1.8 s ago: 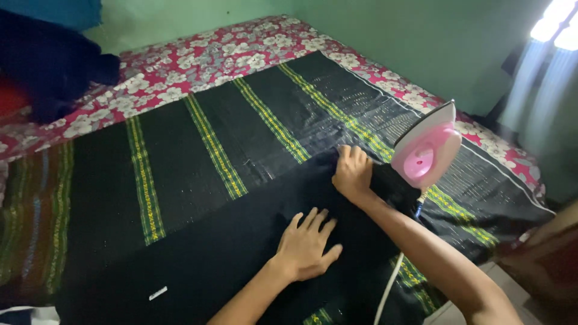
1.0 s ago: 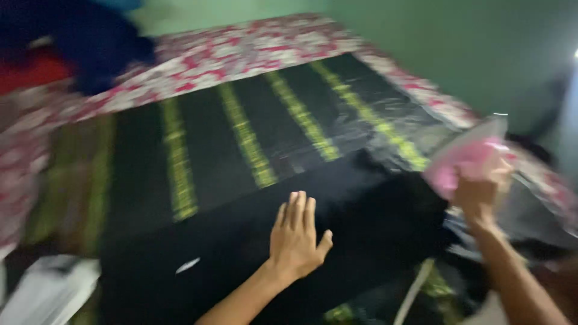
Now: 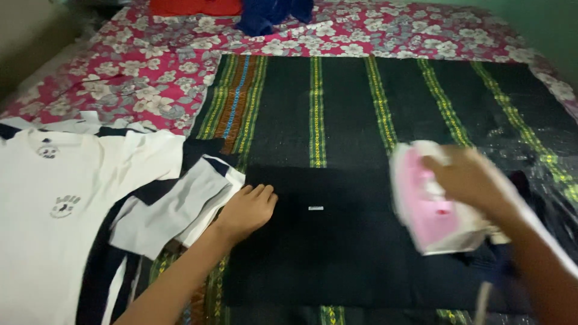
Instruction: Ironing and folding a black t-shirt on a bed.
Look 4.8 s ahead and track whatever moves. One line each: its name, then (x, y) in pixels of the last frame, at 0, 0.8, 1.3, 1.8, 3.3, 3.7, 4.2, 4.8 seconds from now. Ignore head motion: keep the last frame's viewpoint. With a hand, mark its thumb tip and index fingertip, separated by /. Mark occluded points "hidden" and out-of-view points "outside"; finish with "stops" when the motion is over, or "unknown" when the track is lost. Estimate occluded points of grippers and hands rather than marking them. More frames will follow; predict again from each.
pink and white iron: (433, 199) outside (557, 212) outside outside stops
black t-shirt: (370, 239) (370, 239) (372, 240) (374, 245) (384, 243) (378, 244) (380, 245) (382, 250)
left hand: (265, 209)/(268, 199) (345, 226)/(348, 201) (451, 221)/(448, 216) (453, 237)/(454, 231) (301, 207)/(313, 183) (295, 216)/(308, 190) (283, 227)/(287, 210) (263, 237)/(268, 213)
right hand: (425, 161)/(438, 165) outside (564, 223)/outside outside (465, 231)/(463, 219) (448, 239)/(447, 229) (422, 235)/(417, 213) (419, 235)/(413, 218)

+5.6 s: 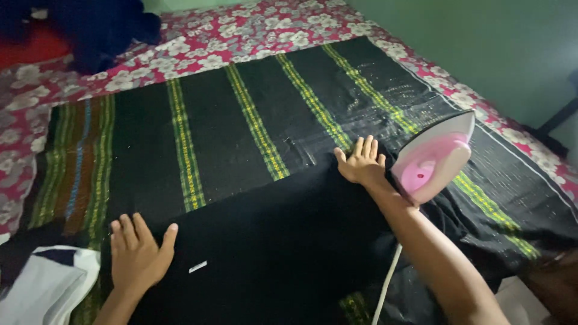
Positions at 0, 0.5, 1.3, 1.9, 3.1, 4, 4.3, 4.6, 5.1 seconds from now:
pink and white iron: (433, 158) (433, 158) (505, 156) (508, 158) (426, 124) (405, 143) (390, 153) (386, 152) (208, 235)
black t-shirt: (271, 251) (271, 251) (290, 231) (305, 233) (290, 239) (278, 250) (282, 248) (277, 260) (274, 266)
left hand: (174, 226)/(133, 213) (206, 234)/(168, 207) (408, 197)/(404, 197) (420, 200)/(412, 194) (358, 164)/(348, 149) (345, 236)/(349, 220) (343, 245)/(346, 231) (306, 275)/(302, 263) (120, 289)/(102, 262)
right hand: (337, 149)/(361, 136) (414, 185)/(465, 180) (503, 163)/(505, 160) (500, 168)/(506, 165) (423, 133)/(432, 127) (406, 152)/(413, 144) (389, 159)/(400, 153) (386, 149)/(387, 155) (189, 217)/(204, 215)

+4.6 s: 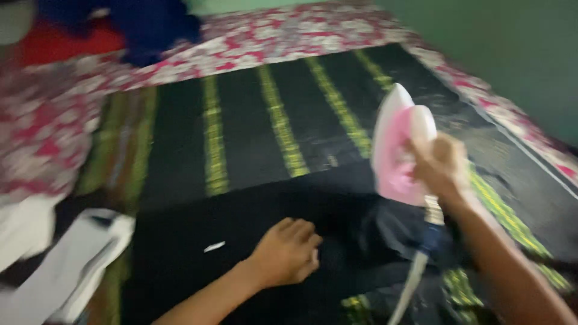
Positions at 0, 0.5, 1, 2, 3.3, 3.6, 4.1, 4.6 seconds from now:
pink and white iron: (403, 148) (233, 206) (181, 248) (327, 211) (350, 199) (253, 228) (319, 204) (217, 238)
left hand: (315, 257)/(312, 246) (151, 249)/(138, 224) (159, 254)/(146, 229) (181, 238)/(165, 213) (181, 245)/(165, 215) (216, 218)/(196, 192) (196, 223)/(174, 201) (186, 226)/(165, 204)
right hand: (403, 146)/(404, 153) (214, 190)/(227, 191) (152, 224)/(166, 199) (309, 183)/(323, 163) (326, 171)/(338, 150) (234, 198)/(246, 177) (301, 175)/(310, 167) (194, 206)/(214, 190)

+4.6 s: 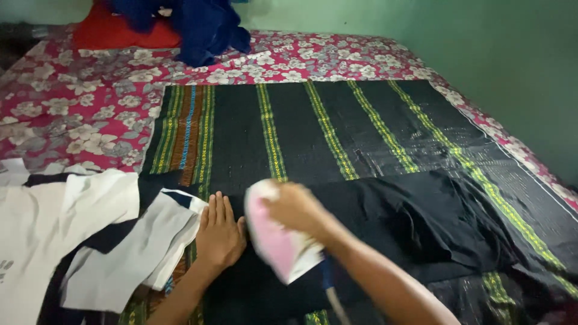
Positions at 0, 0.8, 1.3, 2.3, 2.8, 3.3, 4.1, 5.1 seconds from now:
pink and white iron: (280, 232) (434, 187) (502, 207) (468, 207) (402, 210) (458, 198) (476, 231) (490, 235)
left hand: (241, 220)/(222, 197) (293, 223)/(287, 198) (476, 269)/(462, 244) (395, 232)/(363, 197) (338, 216)/(324, 190) (296, 209)/(278, 186) (427, 263)/(430, 227) (419, 282)/(425, 263)
right hand: (266, 199)/(277, 188) (429, 153)/(423, 145) (493, 175)/(494, 165) (451, 177)/(456, 168) (386, 183)/(385, 168) (440, 172)/(444, 163) (458, 198)/(454, 187) (466, 210)/(467, 189)

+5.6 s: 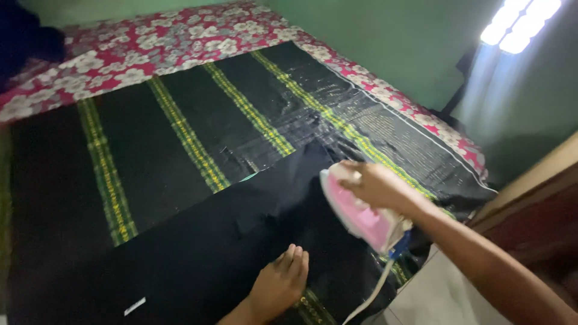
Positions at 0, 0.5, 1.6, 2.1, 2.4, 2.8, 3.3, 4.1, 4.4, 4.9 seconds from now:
pink and white iron: (363, 208) (401, 137) (401, 152) (401, 152) (401, 152) (401, 152) (401, 150) (303, 208) (319, 201) (333, 186)
black t-shirt: (226, 251) (226, 251) (224, 252) (225, 262) (230, 263) (233, 256) stops
left hand: (301, 273)/(304, 254) (301, 265)/(299, 256) (289, 208)/(287, 204) (273, 188)/(248, 170) (279, 192)/(266, 170) (297, 207)/(271, 181) (289, 216)/(268, 187) (274, 214)/(262, 189) stops
right hand: (342, 184)/(343, 161) (408, 143)/(430, 131) (338, 209)/(336, 198) (316, 163)/(315, 148) (318, 169)/(314, 152) (310, 188)/(322, 159) (403, 158)/(419, 146) (283, 180)/(280, 164) (301, 177)/(299, 168) (313, 162)/(315, 146)

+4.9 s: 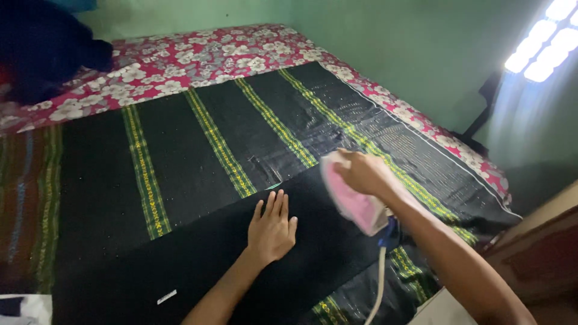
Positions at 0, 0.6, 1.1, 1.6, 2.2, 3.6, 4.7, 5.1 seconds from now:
pink and white iron: (356, 194) (371, 193) (338, 208) (375, 195) (429, 138) (430, 144) (418, 151) (364, 177)
left hand: (294, 219)/(283, 195) (295, 222)/(284, 196) (293, 221)/(283, 197) (294, 220)/(283, 195) (295, 218)/(281, 192) (425, 306)/(421, 299) (263, 304)/(253, 283) outside
right hand: (336, 170)/(338, 155) (353, 166)/(355, 153) (330, 188)/(323, 173) (356, 167)/(357, 157) (429, 138)/(445, 138) (405, 176)/(421, 162) (411, 164)/(457, 155) unknown

